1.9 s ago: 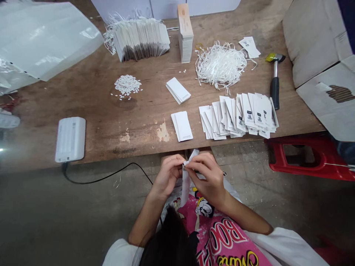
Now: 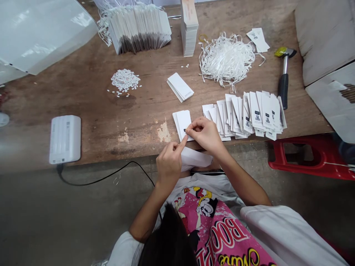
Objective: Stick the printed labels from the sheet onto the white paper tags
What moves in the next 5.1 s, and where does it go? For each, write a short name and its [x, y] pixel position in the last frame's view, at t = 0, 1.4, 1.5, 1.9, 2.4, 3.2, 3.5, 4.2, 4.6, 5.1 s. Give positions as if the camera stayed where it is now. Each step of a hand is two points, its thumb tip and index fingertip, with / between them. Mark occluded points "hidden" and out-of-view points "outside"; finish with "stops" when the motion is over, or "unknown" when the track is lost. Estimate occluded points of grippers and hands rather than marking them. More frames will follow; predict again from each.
sheet of printed labels: [194, 159] [191, 160] [188, 160] [189, 159] [186, 156] [188, 158] [188, 154] [187, 157] [187, 159] [198, 167]
white paper tag: hidden [188, 129] [188, 129] [184, 122] [184, 121] stops
left hand: [177, 148]/[186, 136] [179, 147]/[178, 136] [179, 146]/[175, 132] [186, 137]/[184, 132] [178, 135]/[176, 127] [167, 144]/[157, 133] [167, 148]/[156, 135] [163, 150]/[155, 142] [159, 149]/[155, 146] [123, 191]/[117, 173]
right hand: [187, 129]/[187, 132] [241, 133]/[238, 120] [202, 144]/[200, 128] [190, 135]/[181, 122] [193, 137]/[187, 127] [207, 143]/[206, 141] [207, 145]/[206, 139] [208, 145]/[208, 142] [211, 146]/[211, 147] [255, 176]/[256, 161]

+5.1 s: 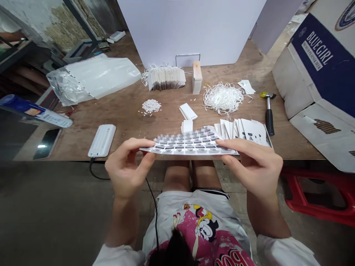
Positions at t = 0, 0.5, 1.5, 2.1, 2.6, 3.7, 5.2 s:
sheet of printed labels: [189, 144] [184, 136] [189, 138] [185, 148] [185, 149] [192, 182] [188, 182]
left hand: [153, 151]/[151, 143] [168, 159]/[157, 148] [165, 161]/[158, 167] [168, 174]/[166, 164] [164, 167]/[163, 161] [176, 169]/[174, 168] [177, 163]/[172, 174]
right hand: [219, 154]/[216, 143] [204, 156]/[211, 142] [213, 159]/[218, 163] [211, 169]/[209, 162] [209, 168]/[209, 161] [204, 167]/[203, 168] [202, 172]/[202, 171]

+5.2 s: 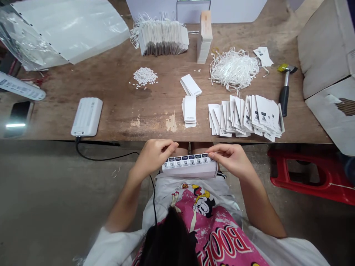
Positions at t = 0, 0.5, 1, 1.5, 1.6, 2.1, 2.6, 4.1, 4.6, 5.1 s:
sheet of printed labels: [190, 165] [189, 171] [193, 175] [188, 167] [189, 167] [192, 168] [190, 172] [185, 147] stops
small black-and-white label: [205, 157] [208, 159] [200, 163] [197, 162] [197, 162] [196, 160] [197, 155] [190, 114] stops
left hand: [178, 144]/[172, 155] [182, 157]/[179, 163] [196, 162]/[195, 163] [193, 158]/[193, 161] [193, 158]/[193, 161] [193, 157]/[193, 160] [194, 153]/[195, 150] [185, 136]/[191, 118] [185, 136]/[191, 118] [185, 136]/[189, 115]
right hand: [206, 154]/[205, 154] [207, 158]/[203, 156] [199, 164]/[201, 156] [199, 156]/[197, 158] [197, 155]/[196, 158] [199, 154]/[198, 153] [203, 157]/[196, 155] [192, 111]/[190, 111] stops

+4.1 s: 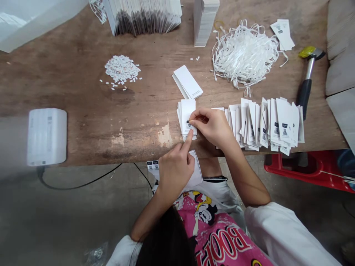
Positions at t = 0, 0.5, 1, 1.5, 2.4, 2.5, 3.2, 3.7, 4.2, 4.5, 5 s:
sheet of printed labels: [186, 169] [186, 170] [187, 169] [186, 170] [187, 170] [187, 176] [189, 193] [210, 199] [208, 207] [206, 217] [204, 206]
white paper tag: [189, 116] [189, 116] [189, 116] [189, 116] [189, 116] [189, 116] [270, 122] [265, 125] stops
small black-and-white label: [189, 124] [189, 125] [189, 124] [189, 123] [189, 126] [189, 125] [278, 129] [269, 131] stops
small black-and-white label: hidden hidden hidden hidden hidden hidden hidden hidden [211, 190] [208, 193] [210, 178]
left hand: [184, 154]/[191, 130] [184, 153]/[191, 130] [184, 153]/[188, 127] [184, 154]/[188, 127] [185, 157]/[186, 130] [182, 161]/[180, 133] [184, 176]/[184, 157] [209, 187]/[212, 183] [208, 190]/[208, 189] [208, 192]/[205, 190] [202, 184]/[201, 170]
right hand: [191, 121]/[190, 123] [191, 121]/[189, 123] [191, 121]/[190, 124] [193, 120]/[189, 123] [193, 134]/[189, 126] [191, 136]/[188, 127] [291, 145]/[291, 134] [215, 184]/[209, 183] [215, 181]/[210, 180] [209, 198]/[206, 189] [217, 181]/[215, 187]

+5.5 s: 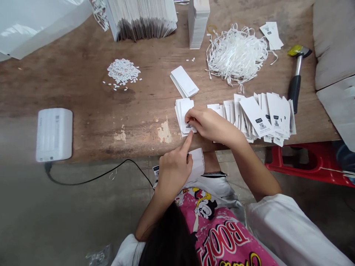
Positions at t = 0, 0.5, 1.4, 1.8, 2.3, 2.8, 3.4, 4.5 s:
sheet of printed labels: [190, 166] [189, 165] [190, 166] [193, 178] [203, 184] [213, 201] [211, 212] [200, 223]
white paper tag: [187, 115] [187, 115] [187, 115] [193, 116] [267, 118] stops
small black-and-white label: [189, 124] [189, 124] [188, 123] [199, 124] [269, 126] stops
left hand: [188, 155]/[190, 131] [187, 155]/[190, 132] [187, 155]/[180, 129] [184, 166]/[171, 142] [195, 174]/[191, 153] [206, 188]/[207, 183] [212, 198]/[199, 174] [207, 200]/[197, 173]
right hand: [191, 120]/[187, 125] [192, 119]/[189, 125] [192, 135]/[184, 126] [209, 138]/[197, 129] [272, 156]/[290, 143] [212, 175]/[208, 174] [208, 199]/[201, 189] [204, 204]/[199, 192]

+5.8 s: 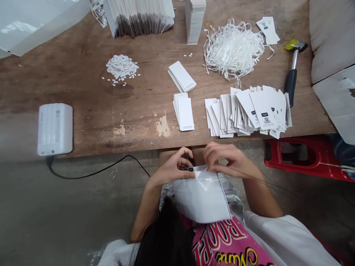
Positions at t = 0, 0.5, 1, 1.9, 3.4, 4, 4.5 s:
sheet of printed labels: [200, 194] [187, 165] [186, 165] [186, 164] [183, 177] [199, 183] [196, 195]
white paper tag: [186, 114] [186, 114] [186, 114] [186, 114] [262, 106] [271, 109] [271, 109]
small black-and-white label: [206, 164] [187, 123] [186, 123] hidden [268, 114] [272, 117] [272, 117]
left hand: [198, 177]/[191, 159] [185, 154]/[184, 127] [185, 154]/[183, 127] [184, 154]/[183, 125] [183, 169]/[180, 145] [198, 178]/[198, 171] [202, 182]/[198, 178]
right hand: [208, 168]/[211, 172] [190, 115]/[182, 115] [188, 115]/[182, 118] [184, 114]/[180, 117] [264, 129]/[256, 115] [205, 168]/[202, 171] [199, 168]/[195, 169]

